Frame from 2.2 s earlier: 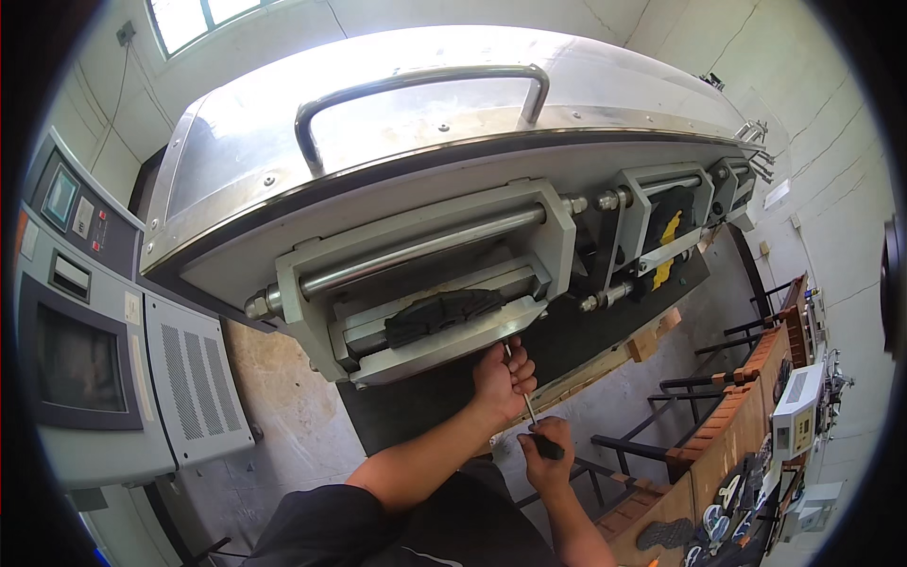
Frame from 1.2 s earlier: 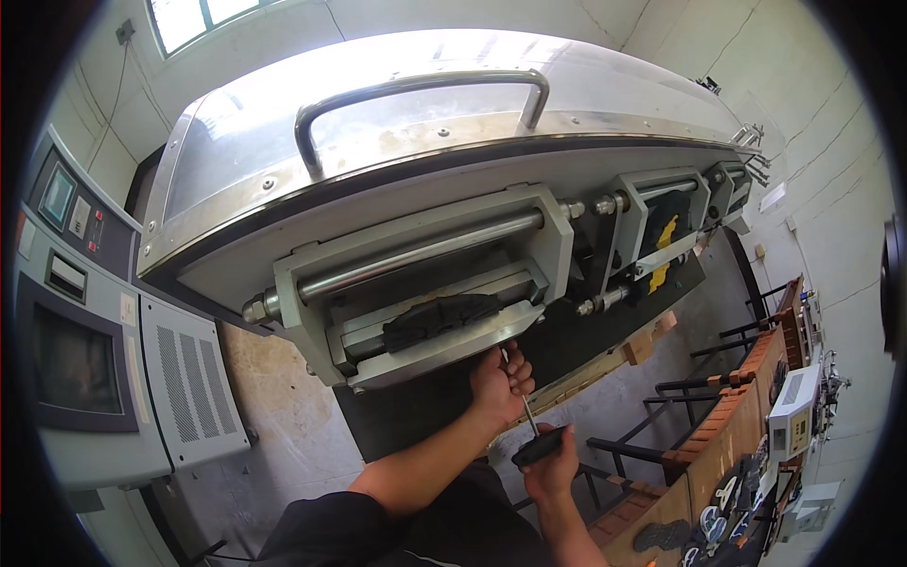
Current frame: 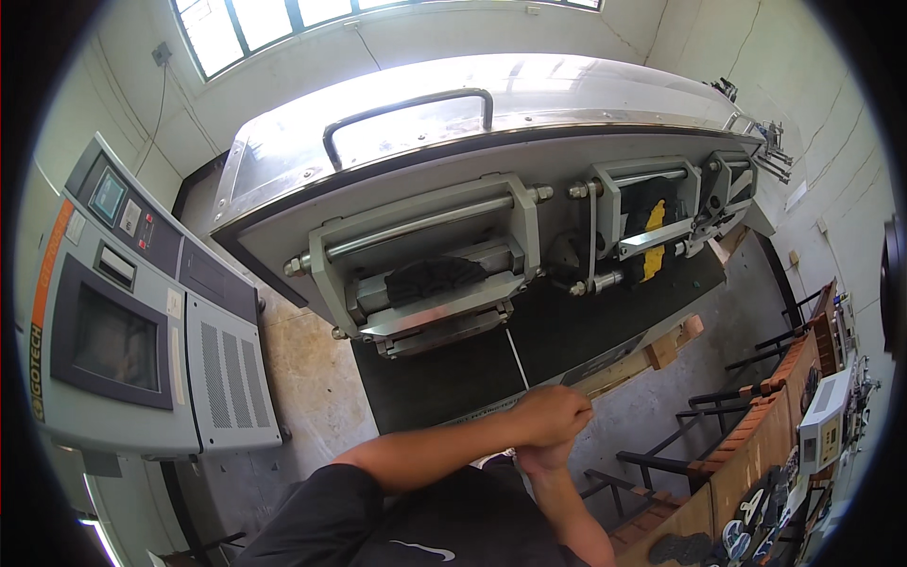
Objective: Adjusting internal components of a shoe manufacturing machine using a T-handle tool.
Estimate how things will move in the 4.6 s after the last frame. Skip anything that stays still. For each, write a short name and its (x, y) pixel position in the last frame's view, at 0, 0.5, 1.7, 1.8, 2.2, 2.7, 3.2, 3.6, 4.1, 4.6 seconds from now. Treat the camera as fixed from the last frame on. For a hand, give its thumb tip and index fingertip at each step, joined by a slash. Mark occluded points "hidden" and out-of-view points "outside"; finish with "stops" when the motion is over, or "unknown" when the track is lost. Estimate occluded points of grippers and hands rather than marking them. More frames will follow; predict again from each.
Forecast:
black T-handle hex wrench: (523, 376) (536, 385) (536, 393) (537, 389) (535, 391) (485, 425) (442, 425) (437, 430) stops
left hand: (595, 411)/(592, 404) (528, 409)/(523, 411) (513, 317)/(517, 327) (513, 316)/(517, 326) (516, 322)/(523, 333) (450, 371)/(464, 368) (409, 363)/(415, 352) (418, 364)/(431, 355) (423, 370)/(437, 360) (420, 369)/(436, 364)
right hand: (584, 406)/(558, 391) (581, 393)/(566, 383) (523, 422)/(533, 420) (544, 413)/(540, 415) (550, 417)/(537, 413) (500, 447)/(491, 420) (458, 441)/(445, 418) (454, 450)/(442, 426) (455, 457)/(444, 433) (457, 459)/(447, 437)

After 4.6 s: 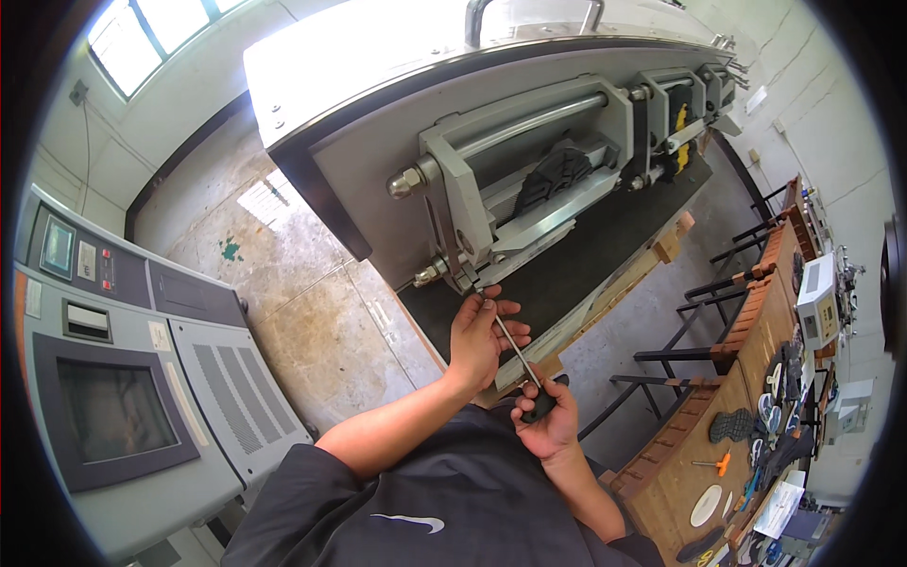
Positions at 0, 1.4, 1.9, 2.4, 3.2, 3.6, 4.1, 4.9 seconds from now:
black T-handle hex wrench: (526, 364) (601, 304) (601, 296) (611, 300) (604, 303) (600, 303) (596, 310) (525, 360)
left hand: (489, 301)/(500, 291) (564, 248)/(569, 237) (557, 246)/(570, 240) (563, 239)/(577, 244) (564, 237)/(574, 241) (558, 233)/(567, 235) (564, 252)/(573, 253) (487, 301)/(494, 289)
right hand: (550, 383)/(530, 365) (618, 327)/(597, 301) (629, 318)/(608, 318) (656, 307)/(629, 303) (600, 338)/(613, 330) (595, 356)/(605, 342) (594, 350)/(597, 323) (552, 379)/(527, 356)

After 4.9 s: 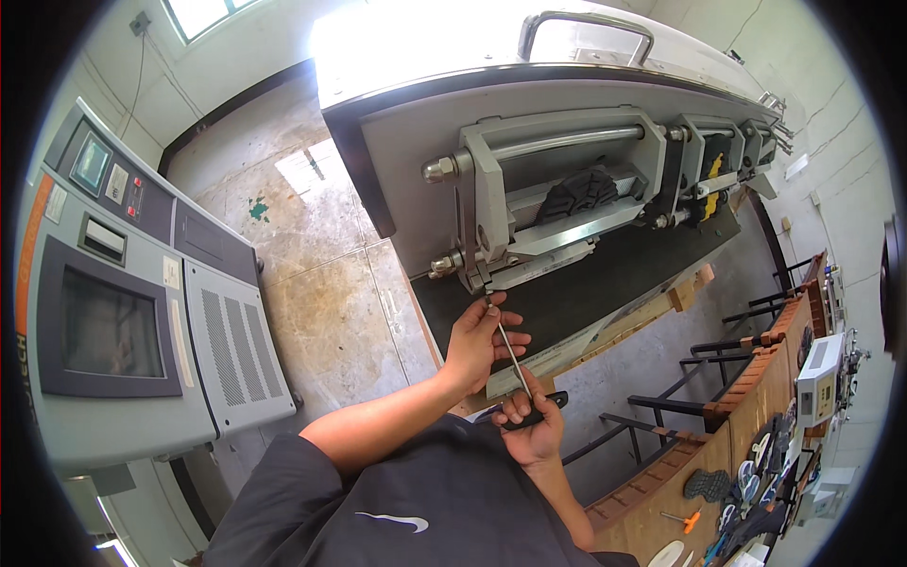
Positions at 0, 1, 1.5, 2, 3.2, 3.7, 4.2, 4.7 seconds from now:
left hand: (494, 308)/(504, 298) (496, 312)/(506, 306) (497, 308)/(509, 304) (498, 307)/(514, 312) (524, 331)/(556, 359) (533, 333)/(561, 357) (527, 327)/(549, 348) (527, 316)/(546, 327)
right hand: (540, 396)/(521, 369) (540, 401)/(519, 378) (543, 394)/(524, 372) (540, 389)/(539, 386) (535, 416)/(560, 380) (579, 382)/(546, 372) (547, 385)/(545, 394) (525, 403)/(543, 380)

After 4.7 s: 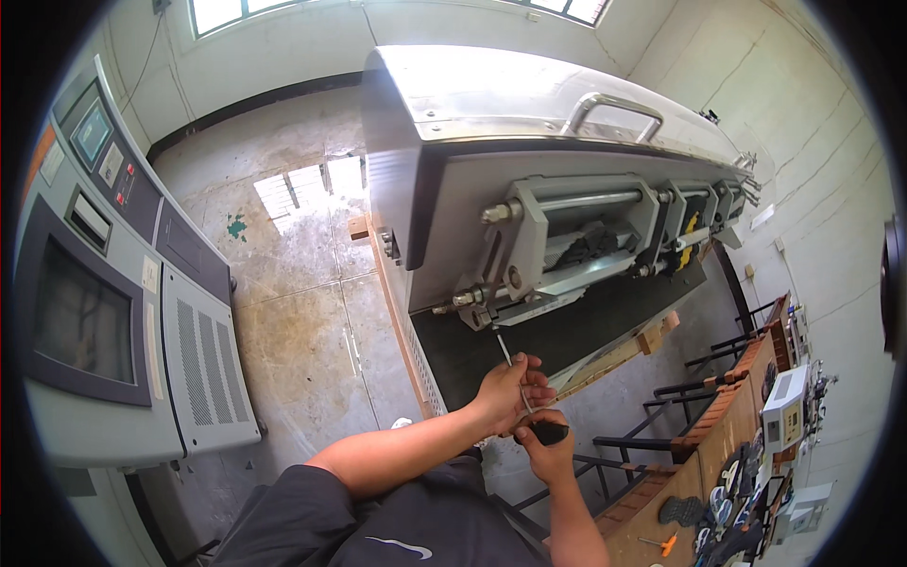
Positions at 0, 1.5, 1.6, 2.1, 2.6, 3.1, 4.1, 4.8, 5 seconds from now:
black T-handle hex wrench: (524, 398) (507, 400) (499, 397) (508, 389) (497, 368) (502, 380) (503, 401) (477, 418) (506, 433)
left hand: (520, 354)/(536, 365) (494, 363)/(496, 347) (495, 390)/(495, 359) (537, 453)/(562, 428) (555, 439)/(542, 426) (557, 415)/(534, 400) (508, 380)/(515, 376) (492, 382)/(489, 379) (506, 394)/(505, 390)
right hand: (517, 434)/(532, 413) (485, 447)/(504, 427) (490, 439)/(506, 423) (499, 431)/(505, 410) (521, 412)/(514, 409) (525, 409)/(514, 400) (499, 432)/(499, 422) (482, 448)/(475, 435) (517, 457)/(511, 449)

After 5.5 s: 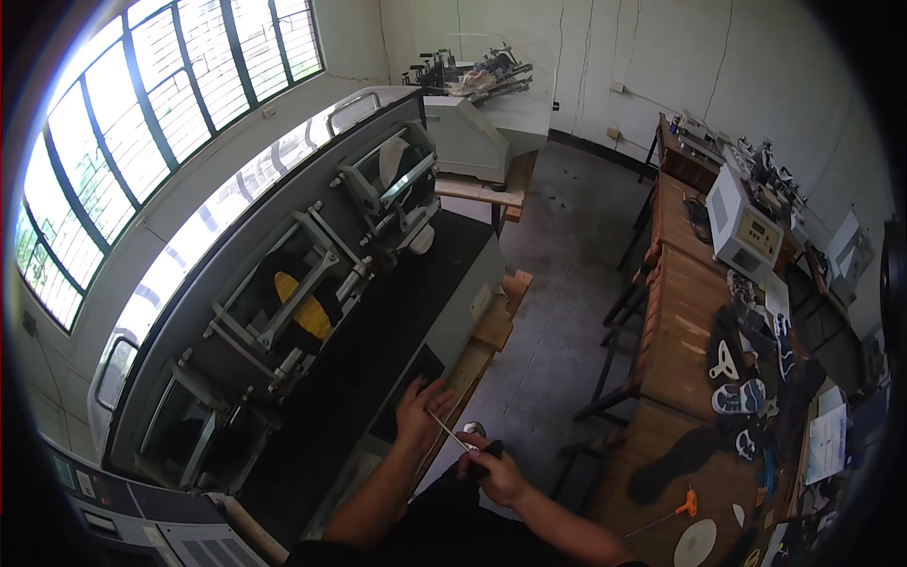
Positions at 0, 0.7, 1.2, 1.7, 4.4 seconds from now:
black T-handle hex wrench: (453, 437) (453, 241) (450, 235) (437, 207) (446, 231)
left hand: (426, 389)/(421, 377) (406, 225)/(419, 214) (397, 227)/(407, 216) (404, 222)/(419, 232) (486, 268)/(485, 259)
right hand: (470, 451)/(457, 437) (467, 235)/(448, 241) (470, 221)/(446, 234) (471, 192)/(458, 202) (478, 234)/(471, 238)

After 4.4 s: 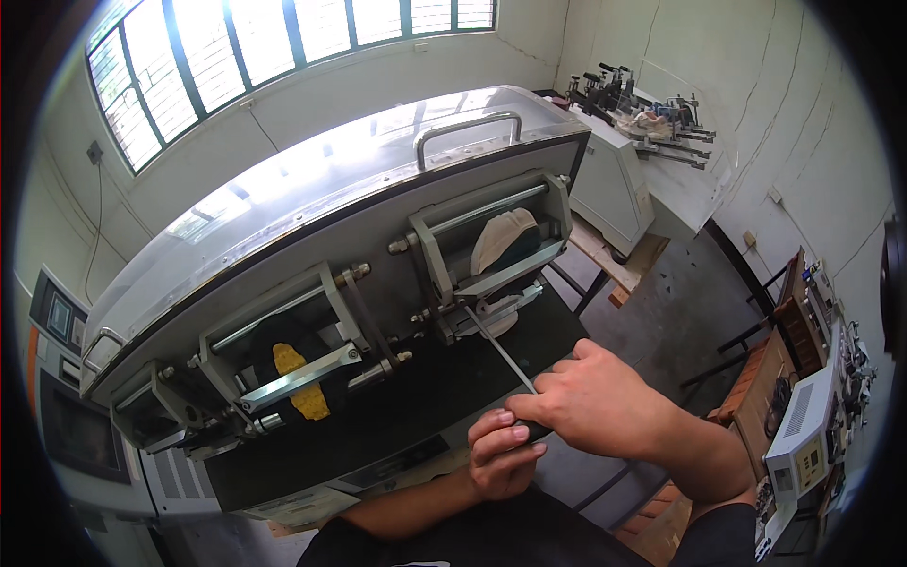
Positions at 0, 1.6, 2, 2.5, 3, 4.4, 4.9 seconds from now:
black T-handle hex wrench: (522, 377) (497, 339) (522, 374) (507, 378) (517, 386) (527, 390) (518, 377)
left hand: (538, 445)/(541, 447) (578, 389)/(585, 374) (507, 357)/(499, 329) (533, 344)/(495, 364) (526, 351)/(496, 360) (532, 353)/(506, 358) (533, 354)/(505, 357)
right hand: (555, 411)/(543, 409) (565, 384)/(538, 357) (494, 449)/(548, 367) (524, 411)/(532, 413) (530, 425)/(545, 387) (533, 403)/(552, 374) (544, 403)/(559, 391)

